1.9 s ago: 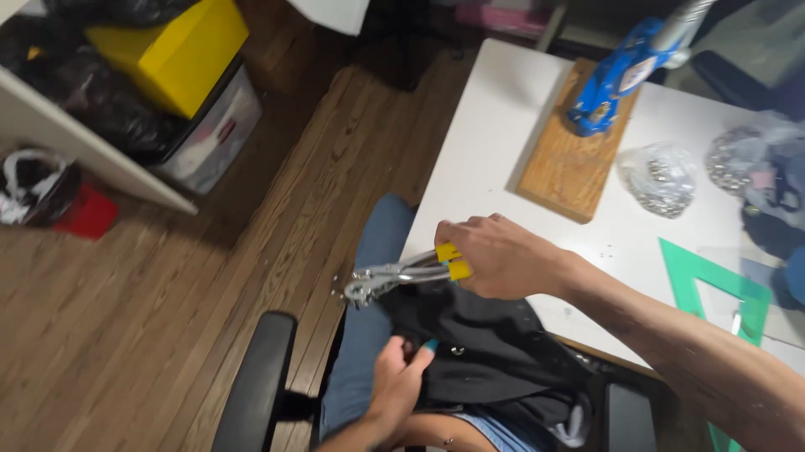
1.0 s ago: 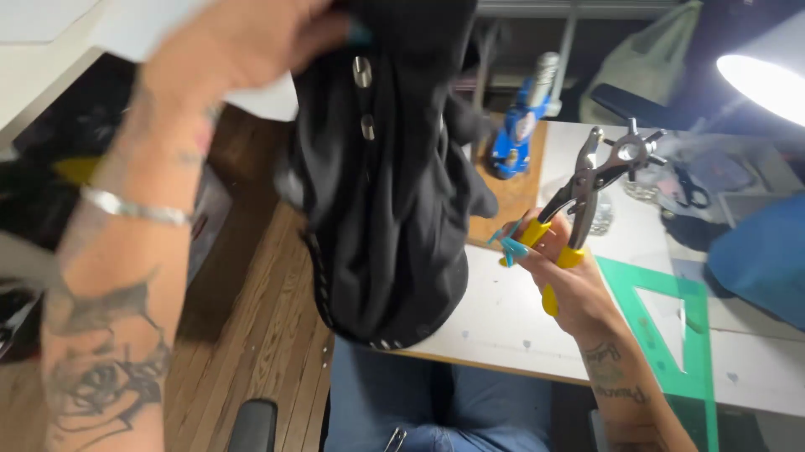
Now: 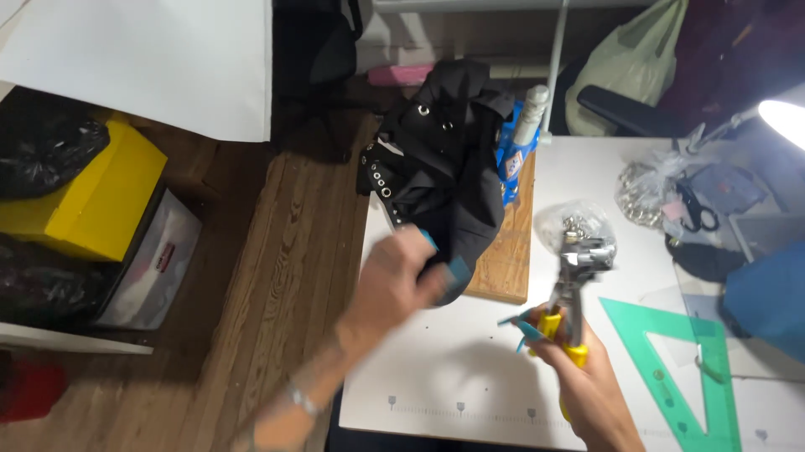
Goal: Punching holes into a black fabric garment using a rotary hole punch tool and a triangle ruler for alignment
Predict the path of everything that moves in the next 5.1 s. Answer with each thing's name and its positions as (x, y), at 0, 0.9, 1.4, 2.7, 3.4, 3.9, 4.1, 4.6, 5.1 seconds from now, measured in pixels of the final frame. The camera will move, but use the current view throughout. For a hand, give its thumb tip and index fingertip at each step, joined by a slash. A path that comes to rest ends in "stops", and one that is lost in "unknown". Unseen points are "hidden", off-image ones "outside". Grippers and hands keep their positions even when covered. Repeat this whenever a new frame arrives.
black garment with metal eyelets: (440, 169) (451, 181) (442, 215) (460, 245) (440, 286) (444, 279) (447, 280) stops
yellow-handled rotary hole punch: (569, 305) (518, 431) (518, 431) (518, 431) (518, 431) (565, 450) outside outside outside
left hand: (440, 262)/(424, 233) (483, 245)/(485, 268) (483, 345)/(446, 337) (350, 275)/(363, 274) (484, 372)/(516, 345) (508, 357)/(547, 332) (527, 353)/(563, 325) (432, 331)/(451, 309) outside
right hand: (532, 336)/(529, 319) (499, 336)/(513, 305) (501, 299)/(514, 272) (614, 376)/(589, 360) outside/(561, 375) outside/(619, 434) outside outside outside

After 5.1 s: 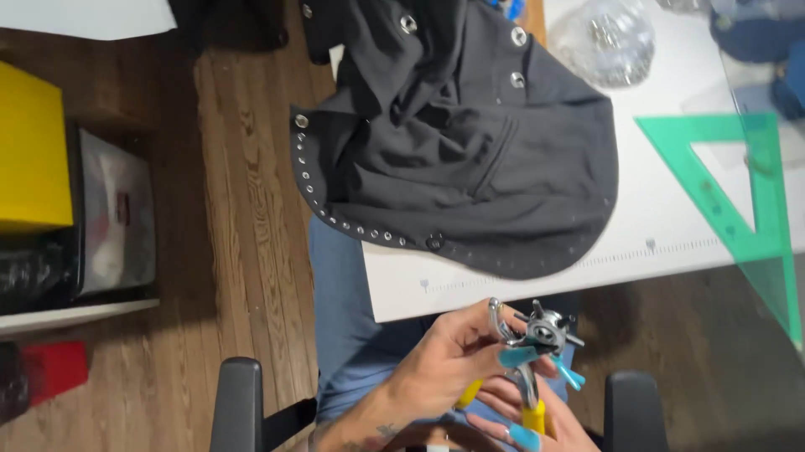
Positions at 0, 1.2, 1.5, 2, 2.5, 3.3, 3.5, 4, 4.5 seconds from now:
black garment with metal eyelets: (450, 132) (428, 127) (430, 121) (427, 123) (422, 118) (414, 133) (414, 133) (418, 143) (420, 146)
yellow-handled rotary hole punch: (518, 367) (480, 329) (476, 316) (470, 311) (473, 312) (477, 336) (469, 333) (476, 333) (478, 335)
left hand: (509, 344)/(526, 338) (403, 227)/(413, 223) (401, 238)/(414, 238) (406, 249)/(419, 239) (407, 244)/(419, 238) (399, 258)/(409, 266) (399, 276)/(399, 266) (413, 284)/(422, 248) (413, 283)/(418, 245)
right hand: (498, 399)/(486, 354) (468, 383)/(453, 368) (467, 376)/(451, 352) (459, 366)/(442, 360) (461, 358)/(455, 368) (453, 372)/(448, 372) (447, 388)/(441, 357) (451, 382)/(448, 364) (458, 378)/(454, 391)

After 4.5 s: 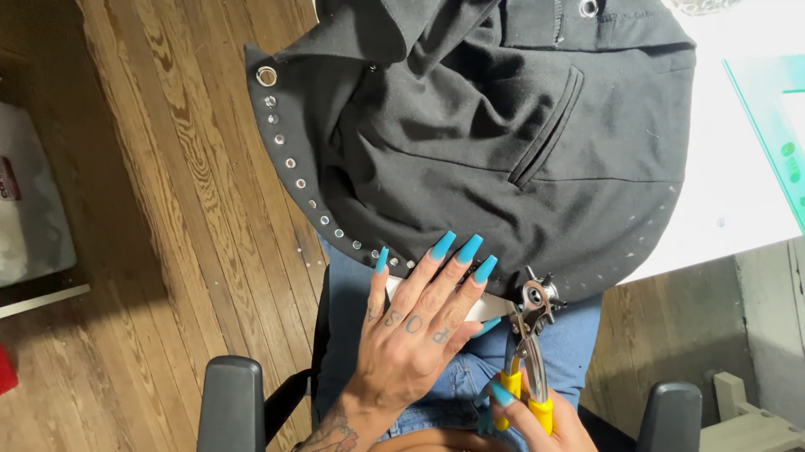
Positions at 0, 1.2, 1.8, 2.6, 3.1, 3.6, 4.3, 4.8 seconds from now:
yellow-handled rotary hole punch: (527, 354) (532, 348) (530, 359) (542, 356) (539, 359) (538, 358) (541, 368) (548, 363)
left hand: (481, 331)/(482, 275) (552, 392)/(542, 363) (567, 395)/(541, 347) (530, 355)/(532, 315) (509, 328)/(502, 276) (509, 330)/(504, 275) (503, 330)/(502, 283) (500, 328)/(501, 280)
right hand: (498, 397)/(492, 409) (499, 417)/(502, 405) (502, 410)/(501, 388) (518, 405)/(494, 391) (515, 405)/(494, 400) (508, 398)/(500, 420) (513, 407)/(490, 396) (524, 405)/(502, 395)

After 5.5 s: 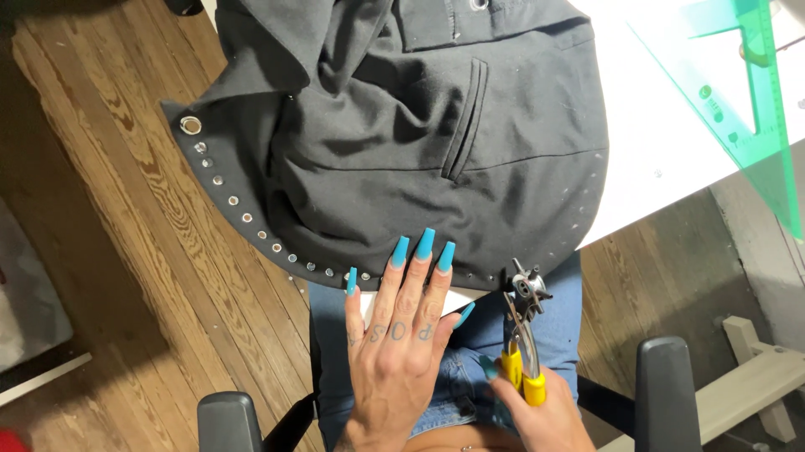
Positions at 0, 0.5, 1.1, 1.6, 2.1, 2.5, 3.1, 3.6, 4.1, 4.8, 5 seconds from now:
yellow-handled rotary hole punch: (523, 339) (540, 332) (540, 329) (540, 329) (534, 331) (549, 332) (551, 327) (551, 326) (548, 328) (568, 315) (571, 309)
left hand: (459, 311)/(446, 264) (456, 312)/(441, 263) (459, 315)/(437, 257) (458, 316)/(437, 258) (458, 316)/(436, 257) (455, 324)/(431, 256) (454, 320)/(431, 256) (455, 321)/(432, 256) (448, 325)/(431, 256) (442, 321)/(424, 255) (442, 319)/(423, 254)
right hand: (492, 378)/(505, 391) (519, 377)/(500, 373) (521, 375)/(502, 368) (526, 379)/(513, 399) (504, 369)/(518, 396) (532, 370)/(511, 387) (535, 363)/(516, 391) (527, 362)/(532, 395) (532, 365)/(515, 383) (555, 350)/(541, 373) (558, 345)/(544, 369)

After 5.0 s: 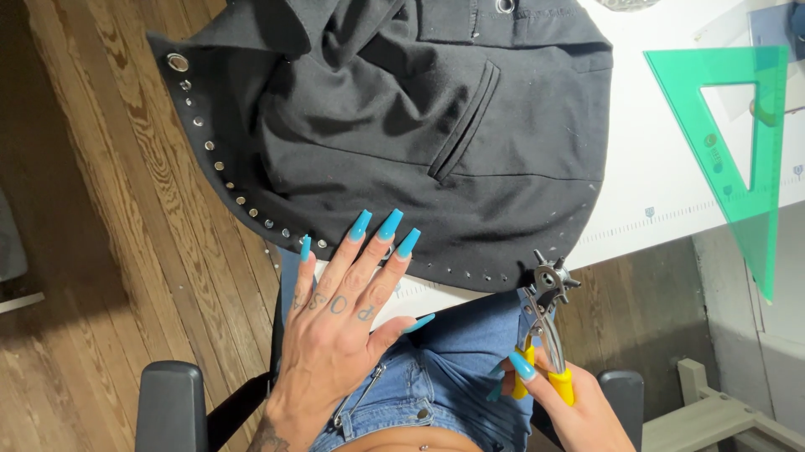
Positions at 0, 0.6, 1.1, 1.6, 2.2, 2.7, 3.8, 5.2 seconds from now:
black garment with metal eyelets: (404, 116) (403, 117) (401, 117) (401, 116) (400, 119) (398, 121) (391, 121) (385, 125)
yellow-handled rotary hole punch: (542, 333) (538, 335) (539, 336) (553, 335) (551, 332) (553, 332) (553, 336) (566, 330)
left hand: (411, 325)/(404, 254) (409, 326)/(403, 255) (411, 327)/(402, 256) (465, 307)/(474, 259) (451, 306)/(465, 260) (451, 305)/(465, 260) (477, 306)/(499, 272) (452, 306)/(475, 272)
right hand: (522, 366)/(504, 387) (521, 370)/(500, 383) (515, 366)/(515, 399) (538, 374)/(508, 389) (537, 371)/(515, 382) (541, 367)/(517, 382) (531, 369)/(529, 399) (542, 366)/(556, 392)

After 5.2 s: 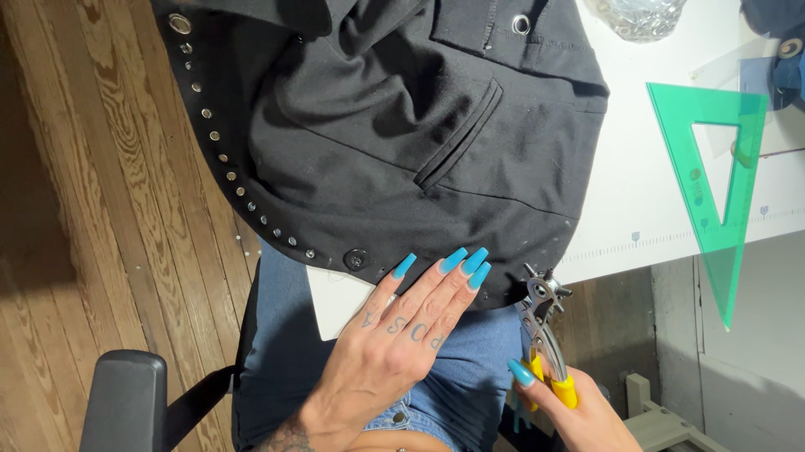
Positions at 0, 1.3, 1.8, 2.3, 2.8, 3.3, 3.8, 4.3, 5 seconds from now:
black garment with metal eyelets: (398, 123) (377, 131) (377, 131) (378, 130) (380, 127) (377, 129) stops
yellow-handled rotary hole punch: (545, 343) (547, 337) (548, 336) (550, 333) (540, 336) (545, 332) stops
left hand: (448, 315)/(475, 282) (403, 325)/(437, 296) (403, 326)/(438, 295) (404, 326)/(439, 295) (461, 329)/(487, 291) (447, 327)/(469, 292) (436, 336)/(459, 295) stops
right hand: (519, 377)/(530, 403) (532, 375)/(516, 386) (538, 374)/(528, 390) (541, 374)/(543, 394) (521, 374)/(540, 401) (538, 372)/(517, 390) (532, 364)/(522, 385) (535, 365)/(529, 387) (533, 368)/(546, 390)

